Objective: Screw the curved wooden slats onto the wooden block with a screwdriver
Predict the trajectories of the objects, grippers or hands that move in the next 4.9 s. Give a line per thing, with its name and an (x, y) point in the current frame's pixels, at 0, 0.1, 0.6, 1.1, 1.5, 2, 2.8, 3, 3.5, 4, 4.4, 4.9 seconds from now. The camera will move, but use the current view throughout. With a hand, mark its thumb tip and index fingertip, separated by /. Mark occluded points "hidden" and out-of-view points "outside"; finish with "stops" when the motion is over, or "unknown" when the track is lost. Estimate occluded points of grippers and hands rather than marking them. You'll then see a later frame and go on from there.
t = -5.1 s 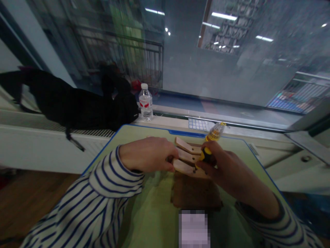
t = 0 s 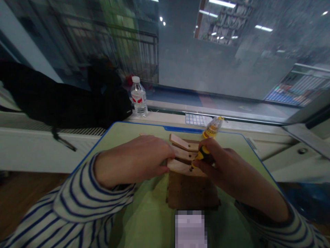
left hand: (167, 166)/(173, 166) (167, 167)/(176, 166) (197, 164)/(194, 157) (200, 164)/(197, 164) (202, 165)/(197, 162) (200, 165)/(196, 165) (195, 165)/(195, 168) (196, 166)/(195, 166) (198, 166)/(194, 168) (197, 167)/(194, 166) (198, 167)/(194, 167) (197, 167)/(194, 169)
right hand: (198, 161)/(197, 154) (198, 161)/(198, 155) (202, 160)/(200, 156) (205, 159)/(198, 137) (207, 157)/(195, 146) (205, 159)/(194, 147) (203, 160)/(192, 150) (204, 160)/(196, 155) (204, 161)/(194, 151) (206, 162)/(195, 145) (206, 161)/(194, 147) (204, 160)/(194, 150)

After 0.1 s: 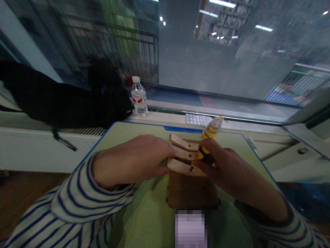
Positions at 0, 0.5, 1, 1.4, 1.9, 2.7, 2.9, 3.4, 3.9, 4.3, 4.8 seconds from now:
left hand: (167, 167)/(176, 166) (197, 163)/(194, 156) (200, 164)/(197, 164) (202, 165)/(197, 161) (200, 165)/(196, 165) (195, 165)/(195, 168) (196, 165)/(196, 166) (198, 166)/(194, 167) (197, 167)/(194, 166) (198, 167)/(194, 167) (197, 166)/(194, 169)
right hand: (198, 161)/(198, 155) (202, 160)/(200, 156) (205, 159)/(198, 136) (207, 157)/(195, 146) (205, 159)/(194, 147) (203, 160)/(192, 149) (204, 160)/(196, 155) (204, 160)/(194, 150) (206, 162)/(195, 145) (206, 160)/(194, 147) (204, 160)/(194, 150)

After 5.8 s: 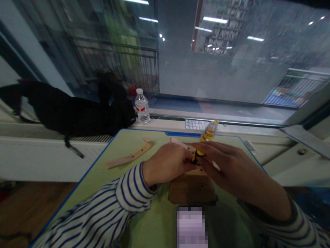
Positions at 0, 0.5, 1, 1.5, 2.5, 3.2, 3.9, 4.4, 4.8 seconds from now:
right hand: (202, 161)/(191, 148) (200, 161)/(191, 153) (198, 163)/(193, 158) (198, 162)/(192, 156) (203, 162)/(194, 157) (203, 162)/(197, 160) (200, 161)/(196, 158) (200, 163)/(192, 155) (203, 165)/(198, 164)

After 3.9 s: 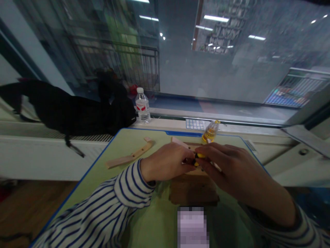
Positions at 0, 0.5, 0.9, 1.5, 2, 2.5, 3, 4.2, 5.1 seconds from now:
right hand: (201, 161)/(197, 158) (201, 163)/(193, 155) (204, 165)/(199, 164) (205, 162)/(198, 163) (205, 163)/(197, 162) (205, 164)/(197, 162) (204, 162)/(192, 154) (207, 162)/(195, 153) (204, 160)/(198, 157)

